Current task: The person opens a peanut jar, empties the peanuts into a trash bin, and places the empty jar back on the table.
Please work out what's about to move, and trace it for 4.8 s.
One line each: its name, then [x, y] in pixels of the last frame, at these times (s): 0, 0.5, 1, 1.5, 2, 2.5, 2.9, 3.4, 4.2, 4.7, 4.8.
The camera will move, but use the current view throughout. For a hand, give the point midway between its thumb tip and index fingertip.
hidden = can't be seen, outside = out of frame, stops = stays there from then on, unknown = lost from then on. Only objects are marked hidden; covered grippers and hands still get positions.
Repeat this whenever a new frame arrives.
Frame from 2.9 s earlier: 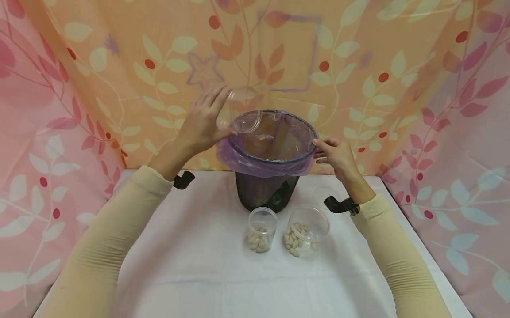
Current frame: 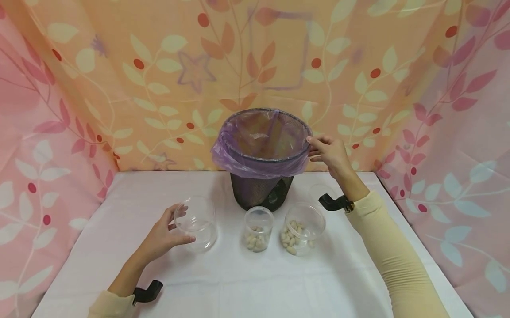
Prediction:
left hand: [187, 222] [186, 226] [185, 228] [185, 228] [184, 228] [180, 225] [181, 213] [195, 205] [236, 218] [245, 222] [246, 223]
right hand: [307, 140] [307, 140] [307, 140] [307, 140] [308, 141] [307, 146] [309, 157] [297, 177] [267, 213] [262, 222] [262, 222]

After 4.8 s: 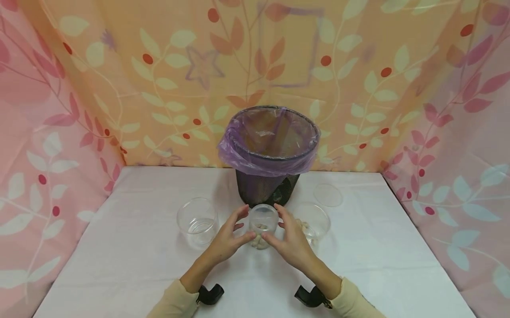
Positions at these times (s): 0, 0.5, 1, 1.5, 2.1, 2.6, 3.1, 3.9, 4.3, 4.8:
small clear peanut jar: [262, 230] [262, 230] [262, 230] [262, 231] [262, 231] [262, 230] [262, 230] [261, 225] [263, 218] [271, 210]
small clear plastic lid: [263, 217] [263, 217] [263, 218] [263, 219] [263, 219] [262, 218] [262, 218] [262, 212] [264, 205] [272, 195]
left hand: [251, 220] [253, 223] [253, 225] [253, 225] [253, 226] [252, 226] [252, 226] [252, 221] [254, 215] [261, 206]
right hand: [267, 220] [265, 225] [264, 226] [264, 227] [264, 228] [264, 227] [264, 228] [263, 223] [265, 217] [276, 208]

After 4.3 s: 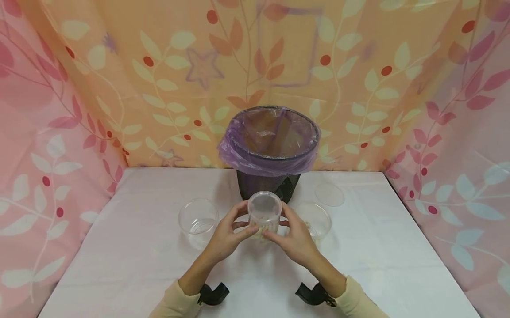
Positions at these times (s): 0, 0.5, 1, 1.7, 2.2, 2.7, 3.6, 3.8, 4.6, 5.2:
small clear peanut jar: [264, 218] [271, 210] [276, 204] [276, 203] [274, 203] [273, 206] [277, 209] stops
small clear plastic lid: [265, 205] [272, 195] [278, 189] [277, 188] [276, 187] [275, 191] [278, 193] stops
left hand: [254, 215] [262, 206] [269, 201] [270, 199] [270, 200] [269, 203] [272, 206] [273, 206] stops
right hand: [266, 216] [276, 208] [282, 201] [283, 199] [282, 201] [289, 194] [280, 190] [275, 193] [272, 196] [271, 195]

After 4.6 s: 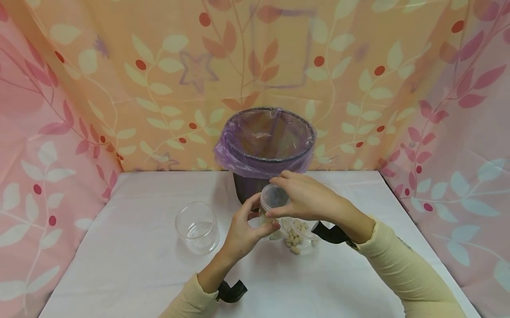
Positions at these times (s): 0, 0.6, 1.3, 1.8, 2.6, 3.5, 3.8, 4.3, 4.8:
right hand: [269, 199] [267, 197] [265, 201] [267, 206] [267, 199] [263, 198] [264, 202] [264, 206] [258, 202]

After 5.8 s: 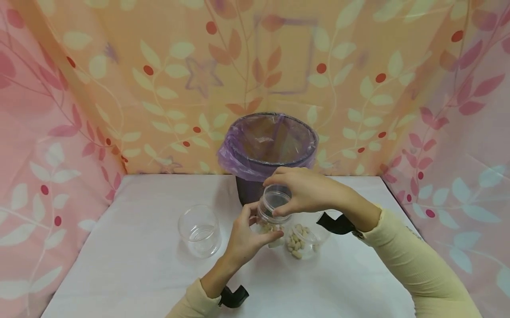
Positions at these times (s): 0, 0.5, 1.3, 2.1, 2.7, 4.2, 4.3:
small clear plastic lid: [277, 198] [297, 178] [324, 165] [344, 163] [350, 169] [352, 199] [352, 199]
right hand: [268, 201] [287, 181] [314, 166] [340, 160] [345, 168] [350, 197] [349, 198]

